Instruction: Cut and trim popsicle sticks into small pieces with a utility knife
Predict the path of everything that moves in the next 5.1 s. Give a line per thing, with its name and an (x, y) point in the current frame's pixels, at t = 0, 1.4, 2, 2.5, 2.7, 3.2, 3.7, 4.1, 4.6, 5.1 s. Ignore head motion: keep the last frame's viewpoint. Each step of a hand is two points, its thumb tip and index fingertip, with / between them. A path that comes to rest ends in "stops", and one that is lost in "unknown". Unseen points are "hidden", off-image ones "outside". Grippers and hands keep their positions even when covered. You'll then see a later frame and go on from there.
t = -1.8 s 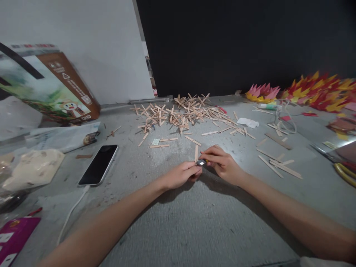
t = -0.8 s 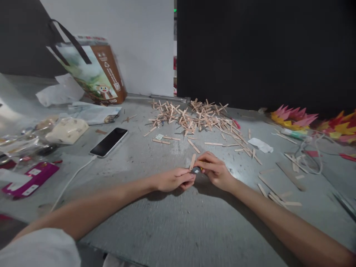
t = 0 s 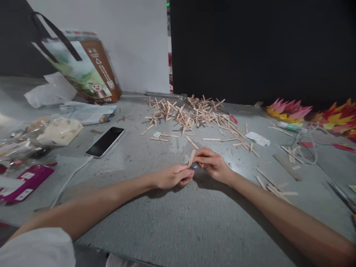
wooden popsicle stick: (191, 159) (188, 158) (190, 163) (192, 157) (192, 153) stops
yellow and black utility knife: (199, 165) (198, 164) (206, 160) (206, 160) (205, 160) (197, 170) (202, 168) stops
left hand: (194, 170)/(183, 181) (194, 169)/(183, 178) (195, 170)/(184, 179) (191, 163)/(189, 169) (186, 161)/(185, 164) (185, 160)/(183, 165) (186, 161)/(182, 168) (186, 162)/(181, 168) (187, 163)/(182, 169) (186, 159)/(182, 169)
right hand: (200, 162)/(189, 164) (200, 163)/(190, 163) (196, 162)/(189, 161) (202, 156)/(194, 154) (200, 159)/(194, 146) (191, 173)/(191, 165) (196, 167)/(193, 165) stops

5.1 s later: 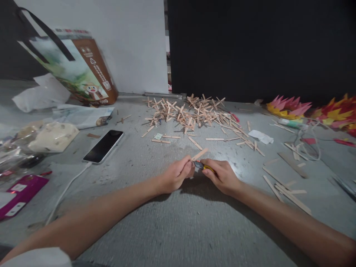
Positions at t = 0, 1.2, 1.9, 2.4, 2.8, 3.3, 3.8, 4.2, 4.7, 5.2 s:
left hand: (193, 162)/(189, 172) (198, 167)/(193, 178) (197, 160)/(195, 169) (199, 163)/(197, 172) (199, 163)/(198, 172) (201, 166)/(199, 175) (202, 166)/(198, 179) (201, 167)/(201, 175) (202, 168)/(199, 178) (202, 170)/(195, 183)
right hand: (203, 169)/(199, 168) (206, 171)/(201, 167) (207, 163)/(197, 158) (207, 163)/(198, 160) (208, 163)/(199, 161) (207, 163)/(199, 162) (211, 165)/(199, 163) (211, 165)/(199, 164) stops

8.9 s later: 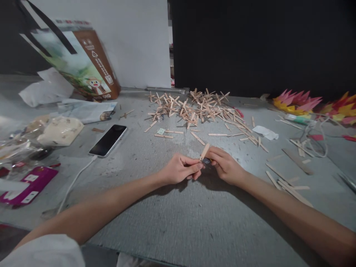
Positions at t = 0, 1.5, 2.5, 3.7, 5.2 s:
wooden popsicle stick: (204, 154) (203, 152) (202, 151) (193, 145) (205, 154)
yellow and black utility knife: (209, 162) (210, 161) (219, 158) (212, 163) (209, 161)
left hand: (207, 166)/(199, 179) (206, 165)/(200, 178) (202, 160)/(201, 156) (197, 151)/(190, 153) (203, 163)/(200, 171)
right hand: (211, 161)/(203, 162) (210, 159)/(203, 161) (208, 160)/(207, 152) (209, 160)/(202, 159) (209, 162)/(203, 161)

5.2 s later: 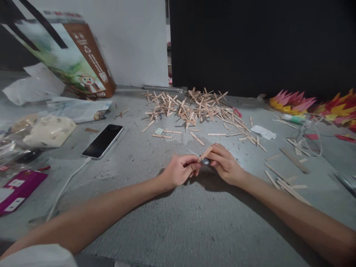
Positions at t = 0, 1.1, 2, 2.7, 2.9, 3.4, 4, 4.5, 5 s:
wooden popsicle stick: (205, 154) (202, 156) (201, 154) (202, 156) (201, 154) (196, 148) stops
yellow and black utility knife: (209, 162) (208, 163) (206, 162) (207, 162) (207, 159) (210, 151) (216, 173) (212, 181) (211, 181)
left hand: (203, 164)/(200, 172) (199, 166)/(194, 174) (196, 168)/(196, 174) (198, 169)/(196, 174) (198, 165)/(194, 173) (199, 156)/(194, 156) (196, 153)/(196, 161) (194, 156)/(193, 162) (195, 157)/(193, 164)
right hand: (210, 163)/(202, 162) (207, 161)/(200, 162) (207, 161)/(198, 161) (207, 161)/(199, 162) (208, 159)/(199, 157) (210, 153)/(203, 149) (203, 156)/(209, 169) (200, 158)/(201, 168) (200, 159)/(201, 169)

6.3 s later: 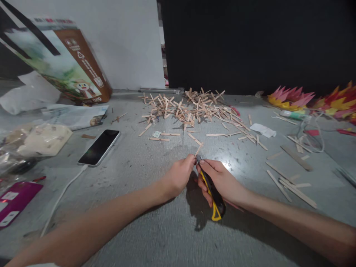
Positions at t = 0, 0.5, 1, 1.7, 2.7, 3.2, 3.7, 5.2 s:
wooden popsicle stick: (197, 152) (196, 150) (197, 152) (190, 146) (188, 154) (194, 158) (185, 150) (186, 149)
yellow and black utility knife: (210, 191) (208, 191) (212, 192) (213, 174) (208, 155) (209, 151) (204, 156) (200, 158)
left hand: (194, 160)/(193, 170) (194, 160)/(192, 169) (194, 161)/(192, 169) (194, 152)/(197, 159) (197, 155)/(194, 159) (193, 160)/(194, 164) (187, 150)/(185, 155) (186, 151)/(186, 154)
right hand: (198, 161)/(200, 173) (197, 161)/(198, 172) (198, 161)/(198, 174) (200, 156)/(199, 159) (198, 161)/(201, 166) (204, 157)/(204, 155) (204, 160)/(200, 150) (203, 163)/(194, 148)

